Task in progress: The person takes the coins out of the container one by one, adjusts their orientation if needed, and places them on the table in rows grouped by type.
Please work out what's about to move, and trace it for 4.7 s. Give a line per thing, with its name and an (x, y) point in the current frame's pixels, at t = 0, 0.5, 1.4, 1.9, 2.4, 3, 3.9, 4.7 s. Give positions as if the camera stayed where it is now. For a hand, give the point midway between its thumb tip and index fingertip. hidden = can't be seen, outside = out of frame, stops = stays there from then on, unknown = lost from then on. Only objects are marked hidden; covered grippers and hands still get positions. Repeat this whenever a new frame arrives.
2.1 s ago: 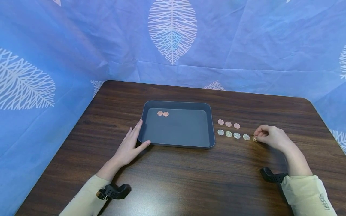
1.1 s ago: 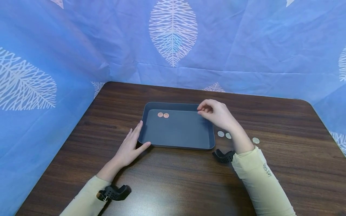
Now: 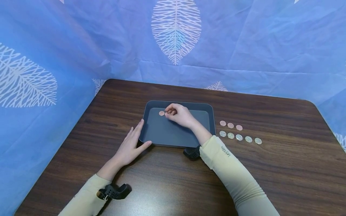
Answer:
copper coin: (167, 114) (169, 117) (171, 121) (172, 121) (172, 119) (214, 114) (249, 129) (249, 130)
right hand: (169, 114) (171, 117) (174, 122) (175, 123) (174, 119) (216, 113) (251, 128) (251, 129)

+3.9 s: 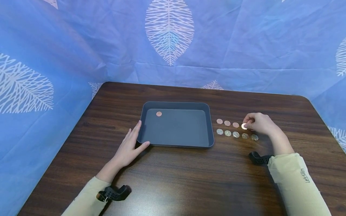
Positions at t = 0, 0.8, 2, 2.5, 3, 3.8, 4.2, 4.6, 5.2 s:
copper coin: (159, 114) (159, 114) (159, 114) (158, 113) (159, 117) (161, 116) (171, 108) (199, 109) (229, 115)
right hand: (247, 125) (247, 126) (161, 108) (161, 113) (162, 117) (163, 115) (174, 106) (202, 107) (233, 113)

